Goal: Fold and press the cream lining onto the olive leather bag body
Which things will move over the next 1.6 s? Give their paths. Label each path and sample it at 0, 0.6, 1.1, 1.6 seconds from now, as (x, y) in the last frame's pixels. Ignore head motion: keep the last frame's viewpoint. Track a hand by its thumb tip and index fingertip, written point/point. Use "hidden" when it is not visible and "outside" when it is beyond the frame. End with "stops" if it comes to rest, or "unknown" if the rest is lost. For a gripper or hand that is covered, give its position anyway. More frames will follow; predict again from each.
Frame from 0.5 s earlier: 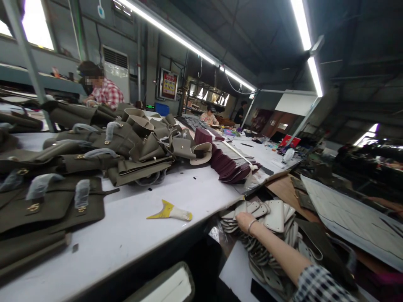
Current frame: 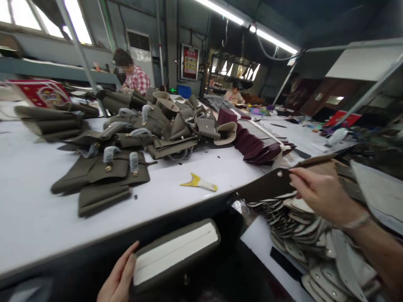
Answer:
olive leather bag body with cream lining: (176, 255) (176, 268) stops
olive oval base panel with metal feet: (266, 186) (181, 252) (178, 246) (180, 245)
left hand: (129, 255)/(137, 248) (141, 262)/(139, 274) (135, 256)/(129, 278) (133, 257)/(128, 278)
right hand: (290, 178)/(285, 176) (215, 226)/(217, 234) (209, 224)/(216, 233) (209, 224)/(216, 232)

